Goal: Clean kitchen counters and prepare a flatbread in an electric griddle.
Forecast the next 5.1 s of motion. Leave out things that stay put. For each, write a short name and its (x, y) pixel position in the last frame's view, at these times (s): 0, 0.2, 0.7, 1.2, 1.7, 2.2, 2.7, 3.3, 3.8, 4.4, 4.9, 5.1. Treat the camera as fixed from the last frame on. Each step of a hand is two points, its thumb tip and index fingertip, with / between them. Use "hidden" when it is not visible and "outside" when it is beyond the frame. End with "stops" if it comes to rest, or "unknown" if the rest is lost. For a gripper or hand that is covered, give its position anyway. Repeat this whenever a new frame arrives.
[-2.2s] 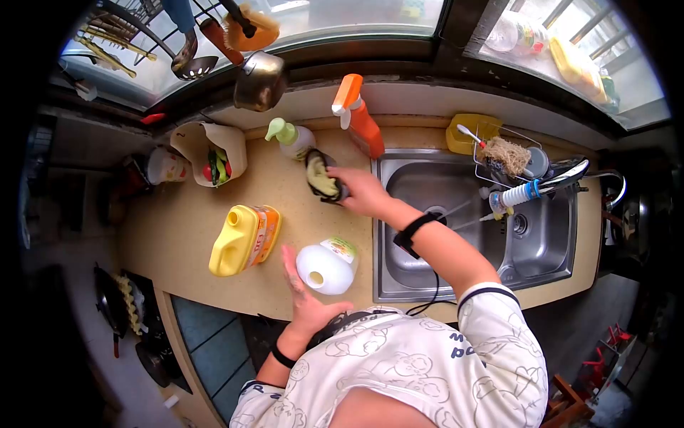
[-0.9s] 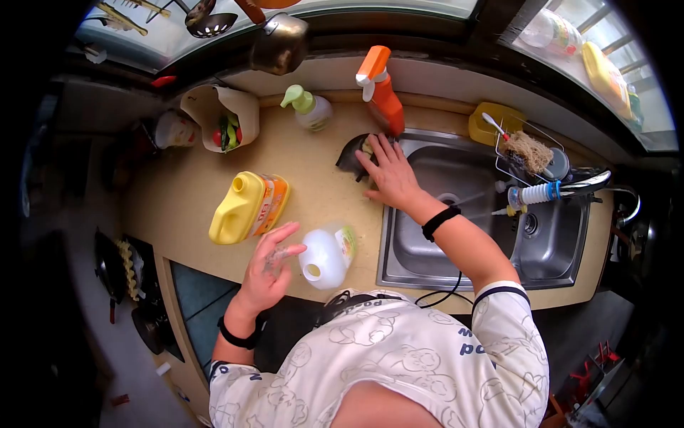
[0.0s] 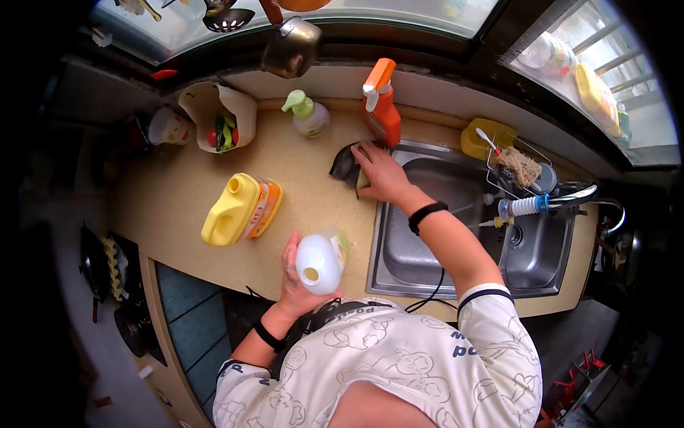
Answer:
gray and yellow-green cloth: (348, 166) (344, 165) (343, 211) (300, 217) (360, 205) (331, 259) (328, 167) (326, 149) (339, 217) (318, 245) (390, 163) (385, 210)
translucent white dish soap bottle: (322, 260) (323, 257) (312, 272) (308, 294) (289, 297) (251, 354) (245, 363) (276, 360) (267, 356) (269, 350) (281, 338) (293, 336)
left hand: (341, 291)/(294, 240) (343, 288)/(297, 237) (323, 282)/(283, 244) (332, 279)/(291, 249) (296, 278)/(259, 260) (259, 336)/(227, 322) (260, 347)/(228, 329) (287, 338)/(247, 312) (282, 334)/(246, 306) (281, 334)/(248, 305) (286, 324)/(252, 294) (293, 320)/(259, 288)
right hand: (364, 186)/(355, 144) (360, 179)/(351, 151) (352, 234)/(356, 209) (307, 241)/(304, 223) (364, 224)/(382, 198) (351, 269)/(334, 259) (336, 183)/(329, 162) (345, 156)/(332, 139) (356, 225)/(351, 204) (333, 251)/(321, 236) (404, 177)/(398, 154) (408, 216)/(394, 203)

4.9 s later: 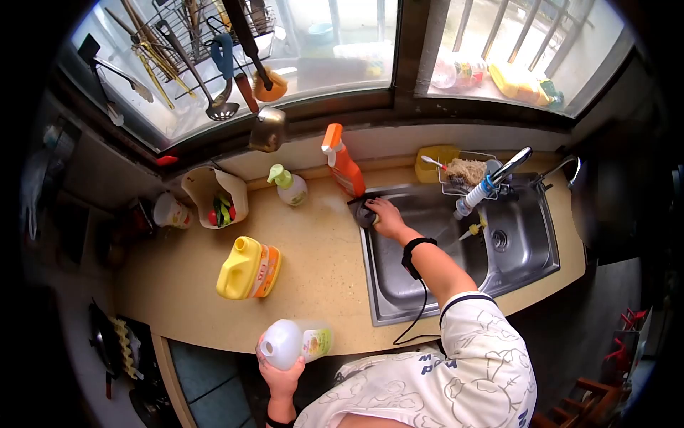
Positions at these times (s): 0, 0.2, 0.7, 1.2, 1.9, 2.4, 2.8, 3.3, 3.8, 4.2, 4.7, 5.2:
gray and yellow-green cloth: (363, 211) (371, 251) (387, 208) (358, 225) (315, 238) stops
translucent white dish soap bottle: (294, 343) (300, 337) (316, 329) (311, 330) (331, 329) (361, 307) (354, 298) (356, 299) (390, 297) (426, 299) (435, 319) (434, 314)
white pump dispenser with tube: (451, 223) (451, 223) (451, 223) (451, 223) (451, 223) (451, 223) (445, 228) (462, 226) (549, 264) (540, 312) (475, 297) (477, 278)
left hand: (302, 356)/(267, 333) (307, 349)/(272, 326) (322, 342)/(286, 317) (317, 342)/(282, 316) (337, 342)/(303, 315) (367, 322)/(338, 294) (363, 313)/(334, 287) (364, 313)/(337, 285) (395, 312)/(386, 273) (422, 317)/(424, 272) (441, 333)/(451, 281) (442, 331)/(449, 274)
right hand: (377, 217)/(367, 200) (390, 248)/(375, 241) (403, 206)/(394, 198) (368, 225)/(363, 209) (458, 240)/(462, 241) (462, 227)/(462, 235) (443, 211)/(450, 219) (453, 225)/(462, 227) (563, 272)/(578, 233) (530, 328)/(544, 301) (469, 320)/(460, 295) (456, 307)/(461, 260)

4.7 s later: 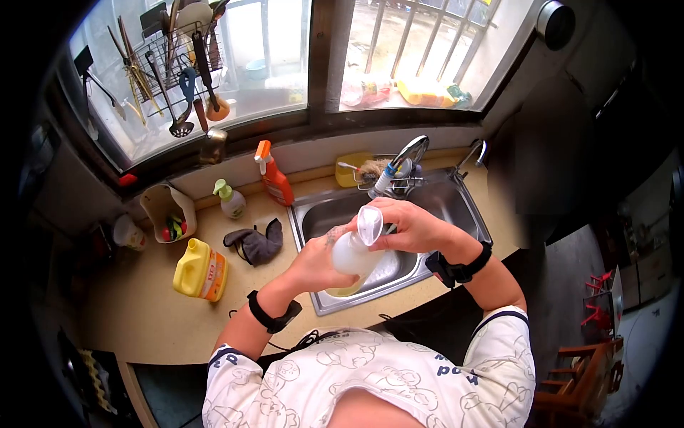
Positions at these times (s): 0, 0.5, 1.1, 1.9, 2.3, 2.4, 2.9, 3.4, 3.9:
translucent white dish soap bottle: (351, 263) (346, 256) (345, 260) (349, 270) (345, 253) (348, 248) (334, 237) (369, 229) (362, 241)
white pump dispenser with tube: (370, 226) (366, 213) (355, 220) (351, 225) (354, 205) (353, 202) (315, 201) (341, 210) (341, 241)
left hand: (358, 274)/(357, 230) (356, 269)/(351, 221) (356, 272)/(350, 225) (350, 281)/(353, 237) (360, 256)/(349, 219) (362, 249)/(348, 213) (334, 235)/(311, 212) (359, 233)/(336, 221) (355, 254)/(335, 242)
right hand: (372, 249)/(358, 227) (359, 240)/(353, 202) (355, 247)/(348, 198) (341, 261)/(339, 240) (336, 225)/(339, 214) (339, 221)/(338, 202) (430, 211)/(432, 204) (443, 209)/(442, 205) (407, 217)/(401, 210)

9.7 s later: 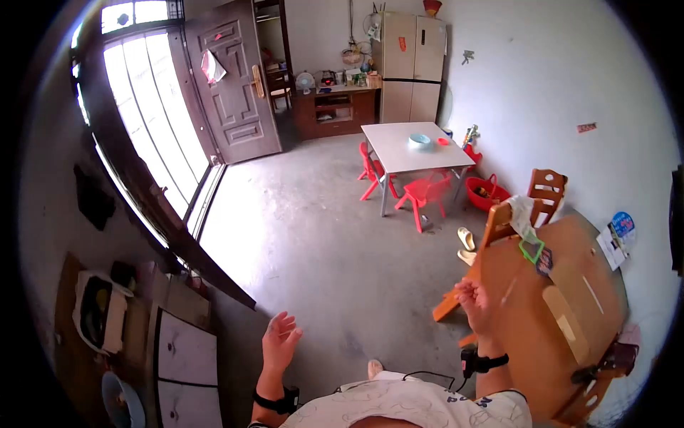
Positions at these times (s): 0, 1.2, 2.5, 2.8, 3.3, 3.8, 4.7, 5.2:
blue cloth: hidden (325, 90) (325, 90) (325, 90) (323, 93) (301, 113) (299, 105) (275, 139)
left hand: (296, 321)/(283, 305) (286, 128)/(280, 126) (295, 88)/(290, 88) (296, 82)/(291, 81) (297, 84)/(291, 86) (307, 94)/(304, 97) (305, 102)/(293, 115) (285, 120)/(275, 142)
right hand: (453, 283)/(454, 270) (353, 98)/(354, 97) (328, 79)/(329, 79) (327, 84)/(329, 84) (318, 96)/(321, 93) (296, 110)/(296, 112) (301, 106)/(301, 106) (264, 148)/(270, 156)

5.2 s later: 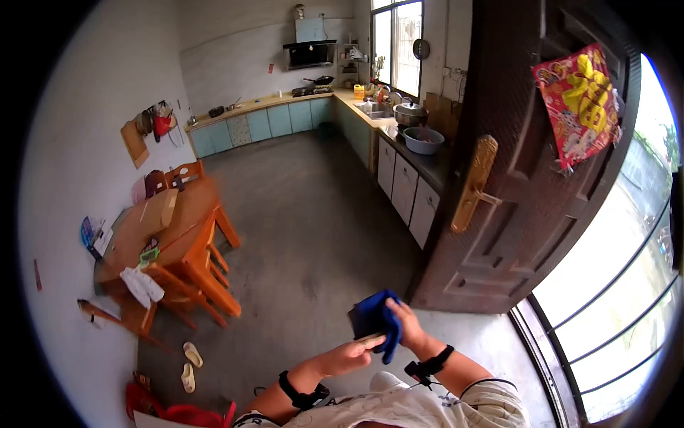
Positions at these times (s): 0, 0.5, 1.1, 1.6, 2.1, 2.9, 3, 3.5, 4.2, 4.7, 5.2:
gray and yellow-green cloth: hidden hidden hidden (368, 101) (368, 101) (368, 101) (368, 101) (368, 101) (365, 100) (350, 100) (351, 101)
blue cloth: (377, 322) (317, 196) (335, 131) (332, 117) (341, 108) (364, 115) (362, 114) (362, 111) (367, 97) (359, 103) (365, 101)
left hand: (365, 352)/(384, 333) (318, 191)/(326, 196) (302, 144)/(305, 143) (279, 127)/(278, 128) (301, 108)/(300, 109) (329, 99)/(329, 100) (335, 98)/(335, 99) (361, 104)/(362, 105) (360, 101)/(362, 101) (346, 102)/(346, 101) (346, 102)/(346, 101)
right hand: (389, 298)/(375, 298) (325, 182)/(316, 191) (346, 122)/(337, 125) (341, 112)/(335, 112) (349, 104)/(344, 104) (361, 114)/(365, 114) (359, 113)/(362, 113) (359, 111)/(362, 111) (368, 96)/(371, 97) (356, 103)/(358, 102) (361, 102)/(364, 101)

